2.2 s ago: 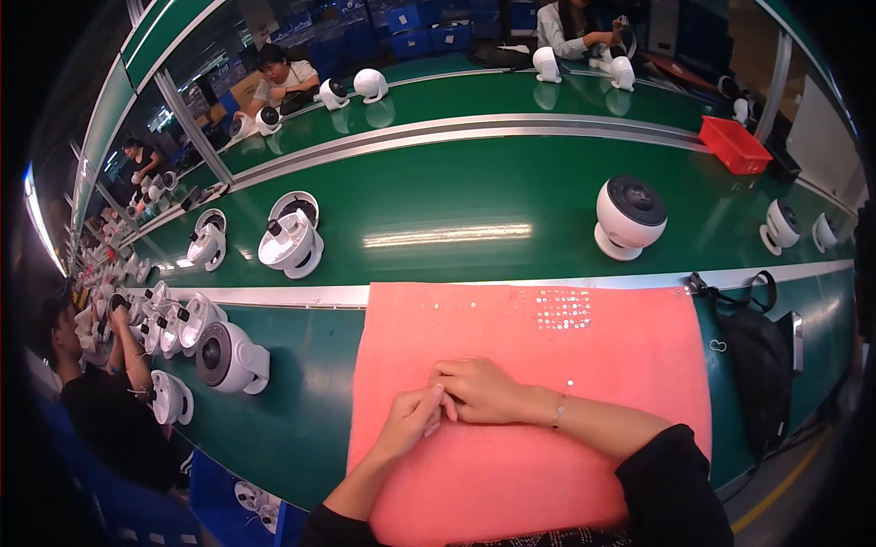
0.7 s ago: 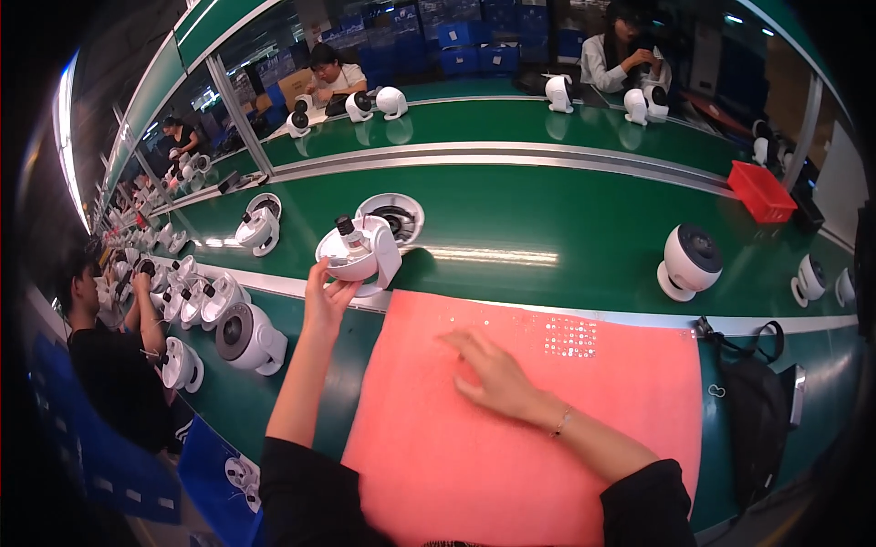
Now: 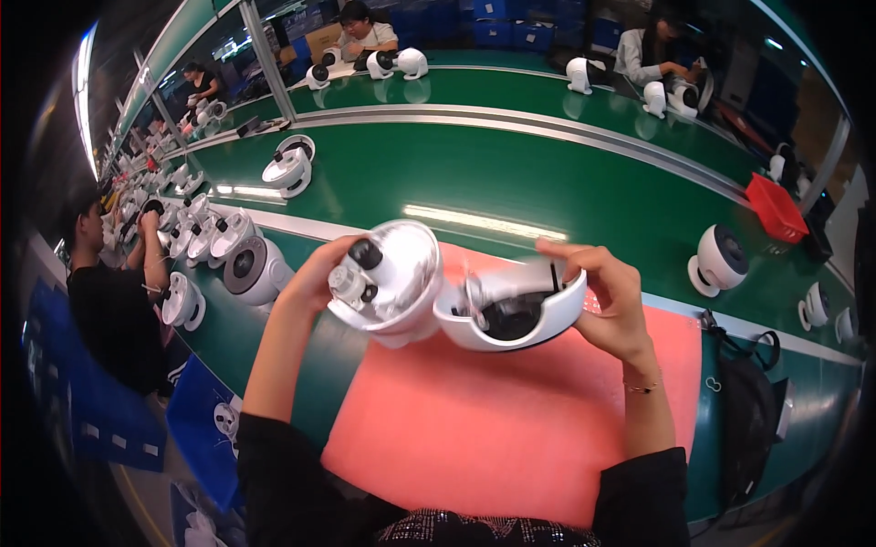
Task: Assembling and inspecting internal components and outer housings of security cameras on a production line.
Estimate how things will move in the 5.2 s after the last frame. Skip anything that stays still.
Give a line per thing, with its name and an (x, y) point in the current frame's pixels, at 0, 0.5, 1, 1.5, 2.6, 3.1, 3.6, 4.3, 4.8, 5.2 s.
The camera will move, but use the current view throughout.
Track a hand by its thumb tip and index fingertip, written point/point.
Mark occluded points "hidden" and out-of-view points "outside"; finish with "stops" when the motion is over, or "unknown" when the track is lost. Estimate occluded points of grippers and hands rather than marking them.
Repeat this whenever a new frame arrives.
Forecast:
white security camera with black face: (445, 291) (456, 408) (454, 397) (462, 408) (445, 394) (438, 392) (420, 360) (499, 251) (634, 219) (688, 248)
white security camera with black face: (289, 167) (289, 167) (289, 167) (289, 167) (289, 167) (289, 167) (289, 167) (289, 167) (289, 167) (405, 169)
left hand: (366, 238)/(384, 245) (503, 349)/(506, 352) (432, 439)/(413, 418) (434, 471)/(432, 439) (436, 432)/(391, 426) (427, 427)/(393, 417) (446, 433)/(415, 337) (359, 284)/(394, 252) (393, 197)/(375, 198) (389, 177)/(379, 182)
right hand: (546, 306)/(560, 278) (505, 398)/(493, 360) (494, 389)/(517, 375) (508, 409)/(518, 383) (472, 390)/(494, 366) (461, 398)/(455, 351) (441, 412)/(465, 325) (456, 346)/(508, 230) (581, 226)/(589, 238) (566, 245)/(573, 244)

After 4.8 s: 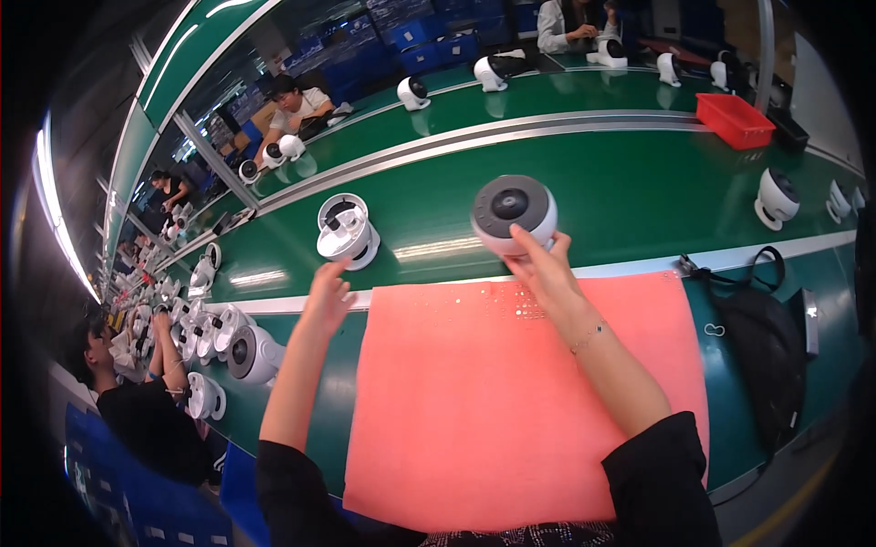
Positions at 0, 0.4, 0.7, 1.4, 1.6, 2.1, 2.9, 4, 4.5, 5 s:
white security camera with black face: (515, 219) (582, 223) stops
white security camera with black face: (346, 231) (350, 230) (362, 233) (391, 286) (402, 332) (432, 426) (431, 428) (413, 426) (430, 428) (391, 396)
left hand: (344, 260)/(335, 263) (345, 238)/(340, 244) (328, 249)/(334, 252) (314, 276)/(336, 276) (364, 299)/(379, 298) (457, 348)/(471, 350) (429, 456)/(395, 459) (419, 445)/(382, 454) (429, 441)/(421, 432) (432, 440)/(375, 362)
right hand: (513, 228)/(533, 233) (508, 248)/(523, 242) (484, 275)/(495, 234) (501, 283)/(479, 280) (487, 316)/(478, 285) (456, 426)/(458, 380) (434, 380)/(481, 381) (440, 440)/(431, 396) (434, 388)/(448, 372) (423, 426)/(416, 342)

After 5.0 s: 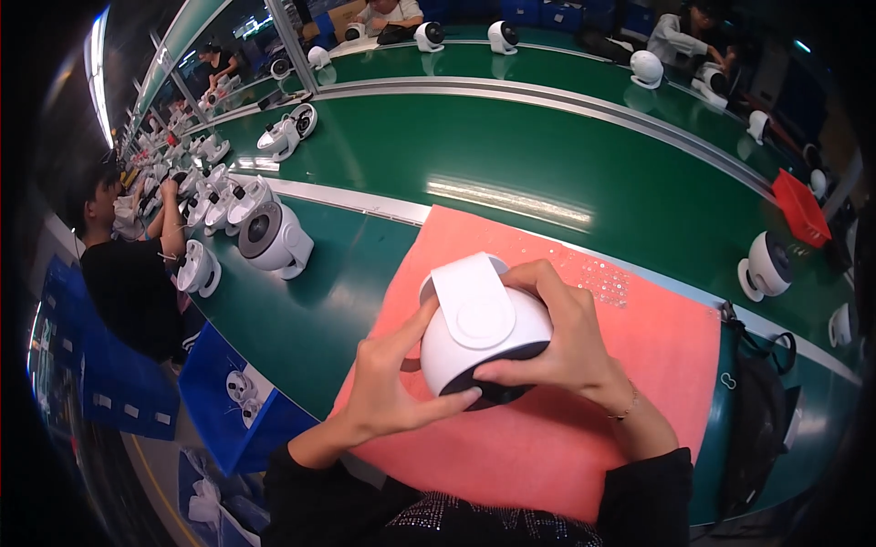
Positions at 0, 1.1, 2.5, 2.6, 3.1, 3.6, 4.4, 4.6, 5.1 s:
white security camera with black face: (482, 332) (653, 225) (784, 270) stops
left hand: (472, 392)/(439, 285) (423, 235)/(456, 211) (501, 278)/(497, 310) stops
right hand: (476, 374)/(501, 277) (490, 299)/(563, 196) (509, 292)/(495, 287) stops

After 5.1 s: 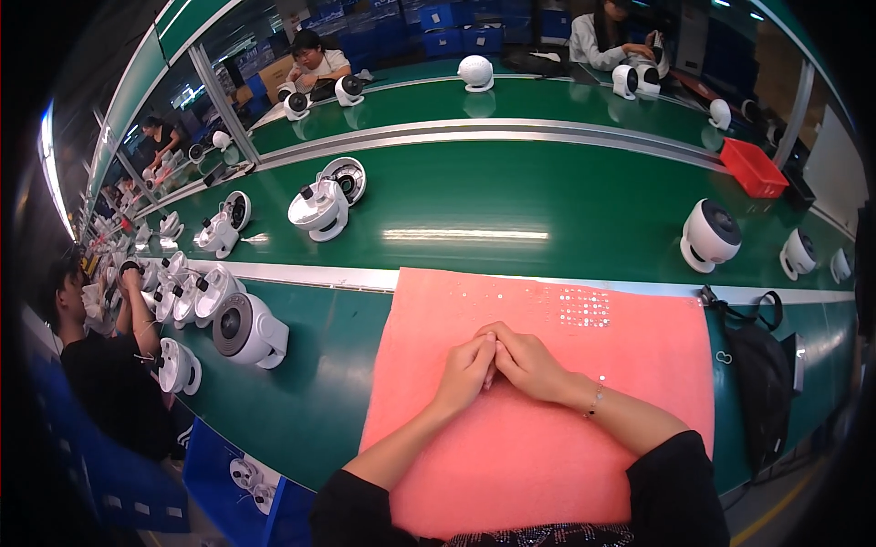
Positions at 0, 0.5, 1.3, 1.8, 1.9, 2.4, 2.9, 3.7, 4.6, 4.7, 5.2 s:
white security camera with black face: (324, 201) (324, 201) (352, 200) (392, 216) (407, 242) (457, 406) outside (477, 444) (493, 443) (500, 445) (577, 417)
left hand: (489, 334)/(494, 366) (489, 335)/(493, 367) (343, 211)/(337, 220) (331, 225)/(337, 232) (328, 245)/(340, 251) (402, 307)/(419, 309) (447, 368)/(455, 375) (477, 472)/(437, 471) (477, 466)/(450, 459) (489, 470)/(469, 439) (487, 435)/(446, 356)
right hand: (495, 344)/(480, 343) (493, 346)/(480, 344) (465, 382)/(459, 366) (508, 317)/(498, 267) (522, 301)/(501, 261) (546, 396)/(537, 329) (544, 440)/(531, 395) (509, 400)/(531, 387) (504, 417)/(500, 401) (508, 424)/(500, 395) (503, 415)/(510, 317)

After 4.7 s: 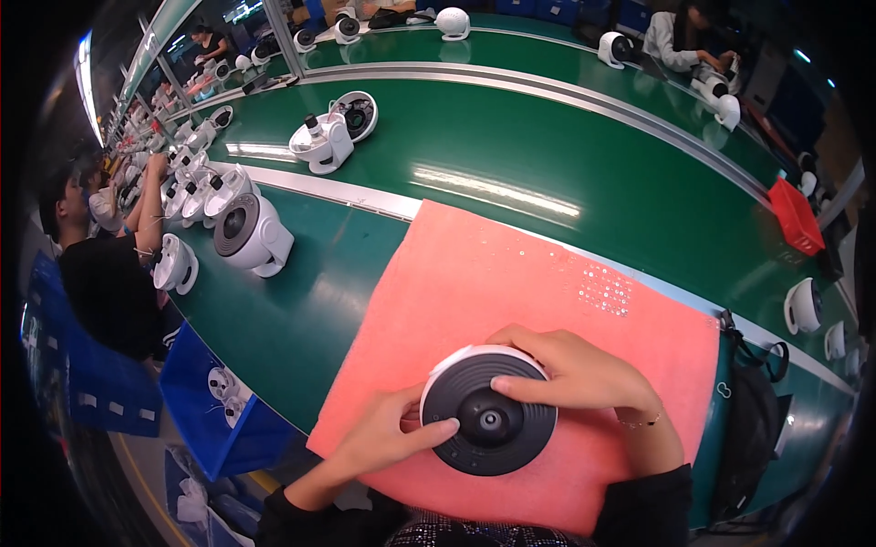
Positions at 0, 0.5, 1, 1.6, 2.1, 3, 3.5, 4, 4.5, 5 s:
white security camera with black face: (487, 410) (549, 361) (698, 285) (711, 226) (741, 265) stops
white security camera with black face: (331, 134) (331, 134) (331, 134) (383, 135) (386, 141) (517, 316) (516, 425) (513, 419) stops
left hand: (462, 434)/(450, 395) (470, 395)/(449, 298) (410, 251)/(439, 228) (359, 140)/(344, 146) (347, 152)/(339, 149) (400, 227)/(424, 232) (452, 314)/(460, 315) (462, 440)/(429, 421) (472, 434)/(419, 424) (450, 431)/(412, 416)
right hand: (495, 390)/(494, 356) (494, 377)/(528, 271) (501, 322)/(547, 217) (658, 216)/(648, 228) (603, 230)/(599, 224) (581, 358)/(586, 314) (526, 394)/(528, 357) (524, 363)/(557, 366) (522, 383)/(546, 358) (509, 459)/(488, 401)

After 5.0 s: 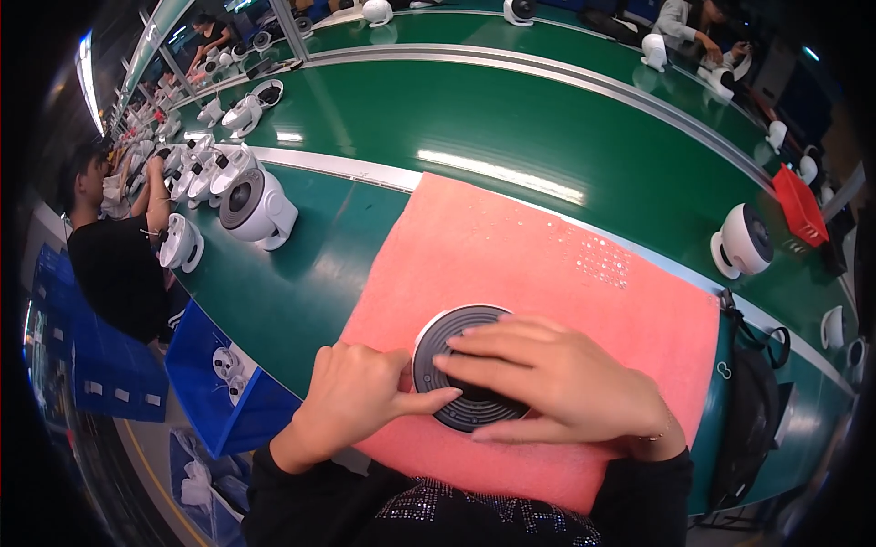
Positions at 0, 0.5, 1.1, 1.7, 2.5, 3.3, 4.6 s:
white security camera with black face: (474, 368) (473, 335) (524, 216) (585, 177) (660, 165) stops
left hand: (432, 393)/(396, 377) (459, 389)/(431, 302) (392, 242)/(421, 207) (476, 187)/(503, 185) (493, 252)/(502, 285) (445, 237)/(493, 231) (494, 292)/(547, 268)
right hand: (482, 418)/(460, 354) (471, 367)/(488, 286) (478, 296)/(538, 195) (575, 198)/(572, 175) (493, 274)/(501, 237) (449, 361)/(439, 301) (460, 363)/(480, 358)

